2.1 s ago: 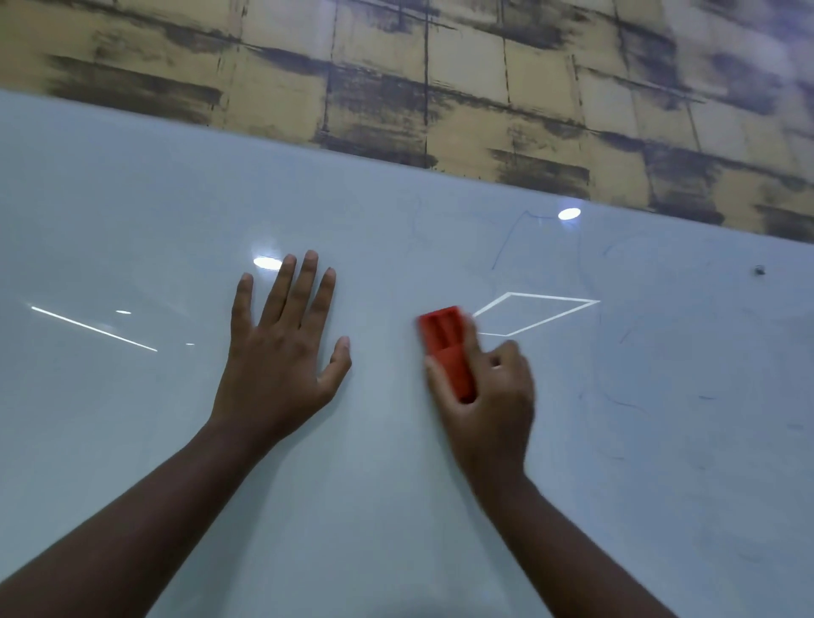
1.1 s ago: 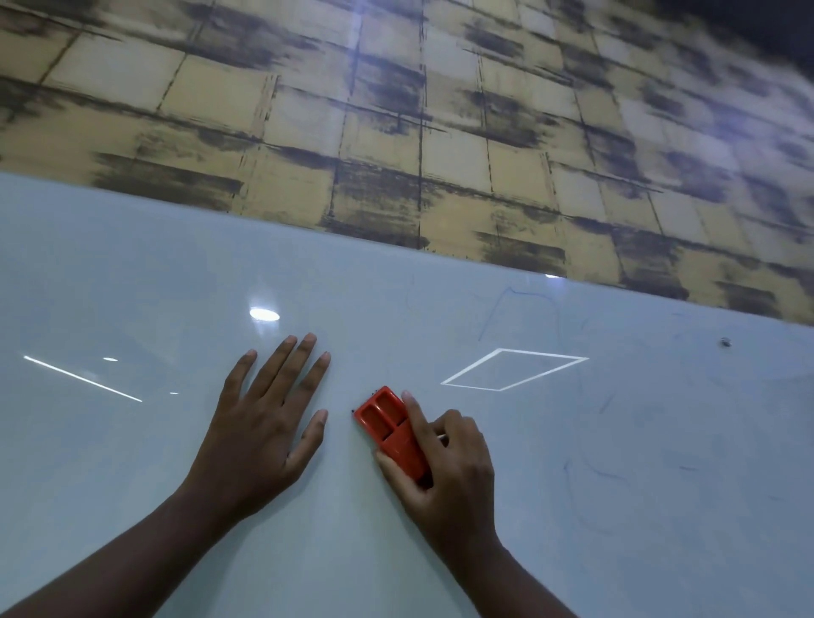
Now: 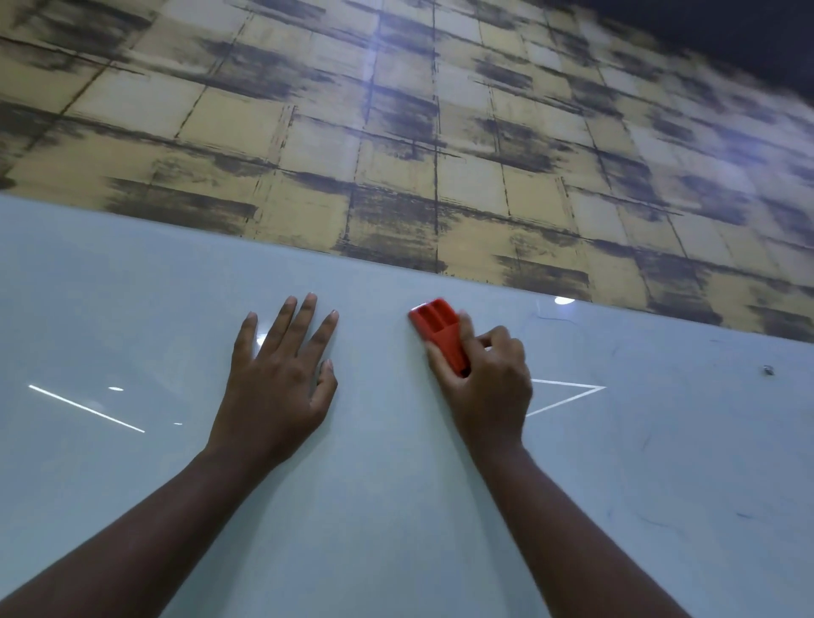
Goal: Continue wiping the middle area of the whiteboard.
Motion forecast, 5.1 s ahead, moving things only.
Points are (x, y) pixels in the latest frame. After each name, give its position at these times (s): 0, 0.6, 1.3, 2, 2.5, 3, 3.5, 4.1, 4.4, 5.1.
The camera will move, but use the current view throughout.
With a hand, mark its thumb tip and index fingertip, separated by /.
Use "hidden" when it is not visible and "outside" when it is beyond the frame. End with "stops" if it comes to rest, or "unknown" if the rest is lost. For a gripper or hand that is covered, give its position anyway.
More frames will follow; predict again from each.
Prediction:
red whiteboard eraser: (445, 339) (374, 314) (552, 332) (512, 350) (610, 364) (553, 405) (608, 466) (657, 473) (618, 567) (714, 567)
left hand: (323, 362)/(323, 312) (330, 361)/(324, 313) (323, 367)/(322, 318) (459, 397)/(453, 342) (464, 404)/(454, 348) (468, 431)/(453, 372) (485, 479)/(453, 414) (509, 525)/(484, 459) (509, 558)/(487, 487) outside/(495, 565)
right hand: (443, 344)/(477, 317) (358, 330)/(401, 289) (538, 335)/(581, 319) (512, 363)/(538, 322) (599, 368)/(633, 344) (560, 424)/(573, 371) (601, 486)/(620, 429) (659, 496)/(666, 438) (624, 615)/(626, 529) (711, 591)/(732, 530)

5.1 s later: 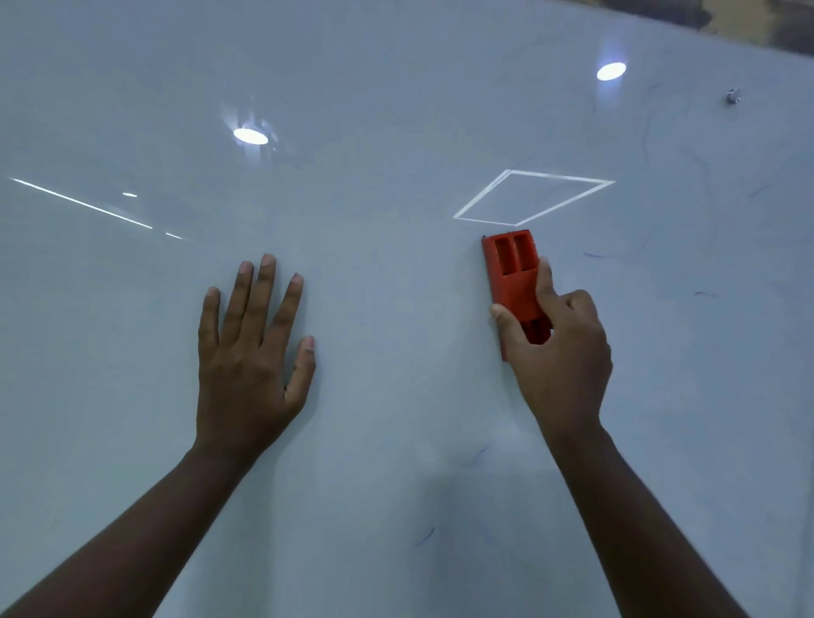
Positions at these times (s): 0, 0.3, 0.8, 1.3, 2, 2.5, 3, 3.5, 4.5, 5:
red whiteboard eraser: (516, 287) (398, 357) (490, 392) (383, 509) (434, 516) (464, 543) outside (474, 584) outside outside
left hand: (296, 336)/(280, 275) (296, 353)/(280, 293) (288, 404)/(272, 349) (293, 448)/(270, 393) (294, 512)/(268, 459) (305, 570)/(279, 516) outside/(291, 571) outside/(293, 598) outside outside
right hand: (502, 305)/(550, 256) (393, 395)/(419, 330) (479, 416)/(518, 363) (383, 549)/(408, 483) (423, 551)/(468, 496) (452, 572)/(502, 526) outside outside/(506, 578) outside outside

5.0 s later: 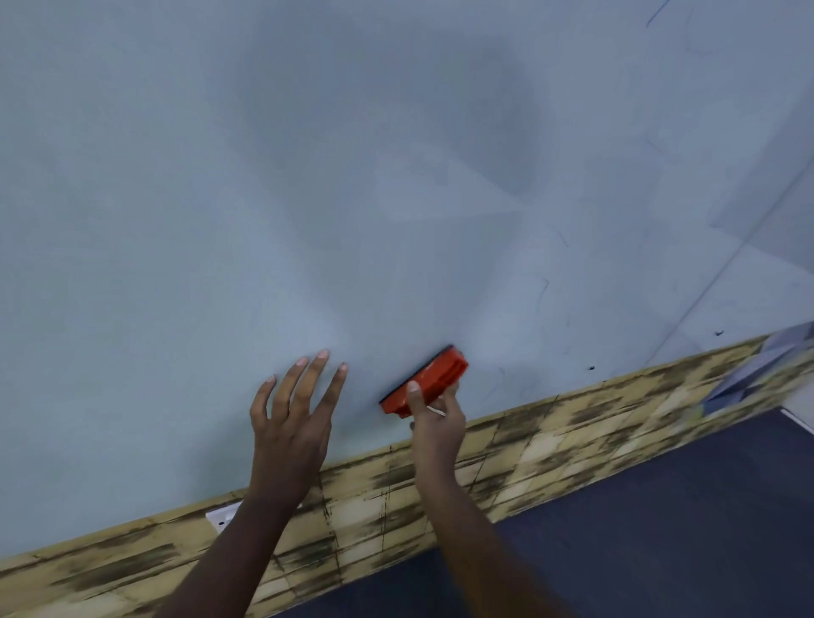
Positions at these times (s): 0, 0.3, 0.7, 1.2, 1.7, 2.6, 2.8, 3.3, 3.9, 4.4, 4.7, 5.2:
red whiteboard eraser: (425, 381) (446, 420) (388, 436) (483, 379) (503, 412) (510, 362) (569, 333) (596, 295) (531, 295) (545, 388) (566, 360) (511, 290)
left hand: (311, 402)/(328, 365) (273, 409)/(290, 372) (258, 426)/(256, 387) (386, 375)/(382, 335) (457, 325)/(453, 284) (455, 334)/(449, 295) (455, 337)/(449, 297) (434, 266)/(427, 224) (439, 272)/(437, 223) (439, 273)/(438, 224) (440, 273)/(439, 226) (442, 266)/(438, 220)
right hand: (418, 384)/(442, 373) (439, 416)/(443, 420) (393, 430)/(392, 435) (495, 376)/(490, 378) (519, 409)/(501, 419) (506, 375)/(522, 341) (567, 340)/(592, 326) (595, 295)/(621, 290) (533, 309)/(562, 270) (560, 381)/(541, 394) (581, 345)/(580, 349) (506, 307)/(530, 267)

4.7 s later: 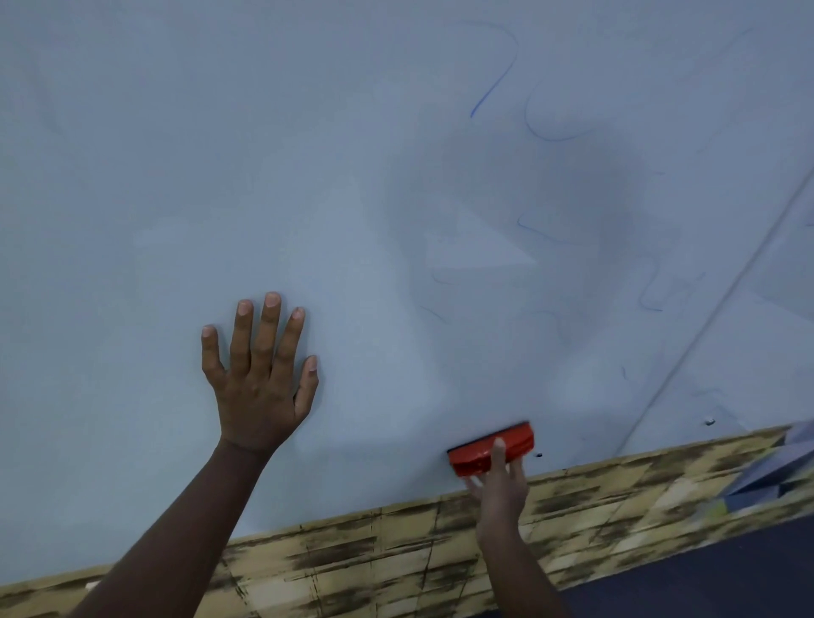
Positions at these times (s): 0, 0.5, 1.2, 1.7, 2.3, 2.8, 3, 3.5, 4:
red whiteboard eraser: (491, 449) (383, 375) (560, 309) (382, 294) (598, 232) (375, 202) (365, 199) (606, 97) (316, 156)
left hand: (302, 353)/(282, 307) (301, 347)/(283, 301) (263, 275)/(237, 213) (265, 275)/(238, 215) (258, 259)/(227, 198) (222, 78)/outside (223, 83)/outside (227, 88)/outside (190, 47)/outside
right hand: (503, 434)/(513, 436) (376, 393)/(407, 351) (563, 304)/(614, 294) (368, 316)/(408, 264) (603, 227)/(655, 210) (360, 231)/(396, 158) (361, 222)/(390, 141) (620, 69)/(680, 55) (302, 187)/(339, 98)

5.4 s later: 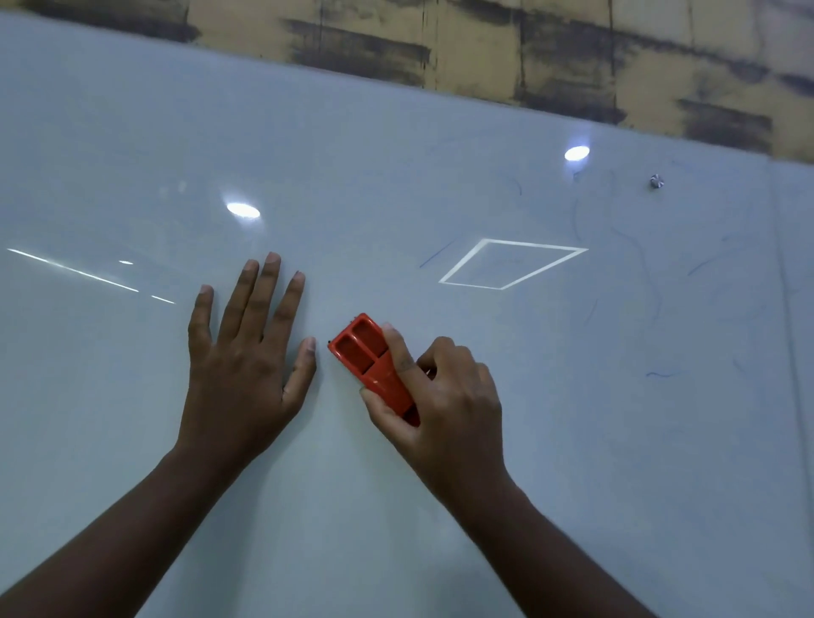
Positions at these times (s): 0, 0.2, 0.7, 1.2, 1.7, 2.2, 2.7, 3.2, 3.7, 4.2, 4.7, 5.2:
red whiteboard eraser: (379, 367) (437, 299) (509, 244) (405, 238) (584, 184) (344, 160) (560, 141) (564, 172) (575, 222) (622, 262) (549, 332) (686, 314)
left hand: (301, 338)/(285, 272) (301, 334)/(284, 271) (327, 251)/(305, 179) (323, 253)/(306, 182) (323, 255)/(306, 185) (326, 252)/(306, 184) (323, 254)/(305, 188) (407, 260)/(398, 194) (458, 282)/(457, 230) (464, 301)/(467, 247) (480, 341)/(470, 280) (498, 355)/(503, 295)
right hand: (378, 379)/(402, 317) (441, 310)/(468, 257) (493, 252)/(536, 220) (410, 246)/(431, 197) (577, 176)/(619, 166) (337, 185)/(365, 119) (551, 148)/(598, 108) (539, 202)/(582, 157) (575, 246)/(601, 197) (594, 285)/(639, 245) (550, 361)/(574, 302) (665, 326)/(711, 286)

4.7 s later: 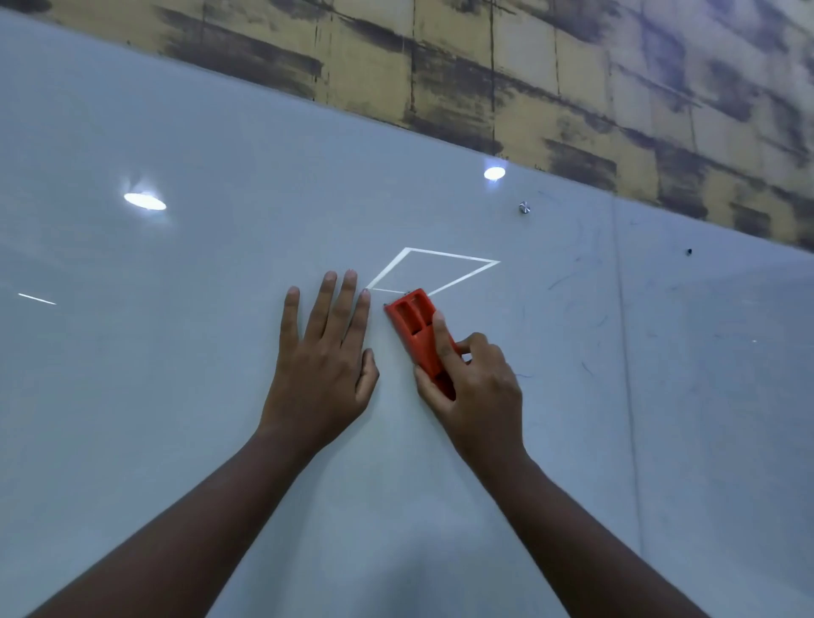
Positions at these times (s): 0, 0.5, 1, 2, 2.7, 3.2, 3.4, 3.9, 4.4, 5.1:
red whiteboard eraser: (424, 339) (543, 323) (476, 396) (485, 496) (537, 491) (552, 543) (581, 587) outside outside outside
left hand: (361, 348)/(353, 289) (378, 361)/(384, 304) (416, 395)/(411, 338) (409, 443)/(400, 387) (403, 507)/(394, 449) (405, 540)/(390, 483) (405, 551)/(388, 497) (406, 572)/(387, 519) (403, 606)/(385, 549) outside/(387, 576)
right hand: (424, 365)/(445, 312) (526, 333)/(561, 300) (476, 421)/(490, 368) (481, 529)/(498, 462) (525, 529)/(551, 470) (542, 576)/(571, 515) outside/(609, 562) outside outside outside

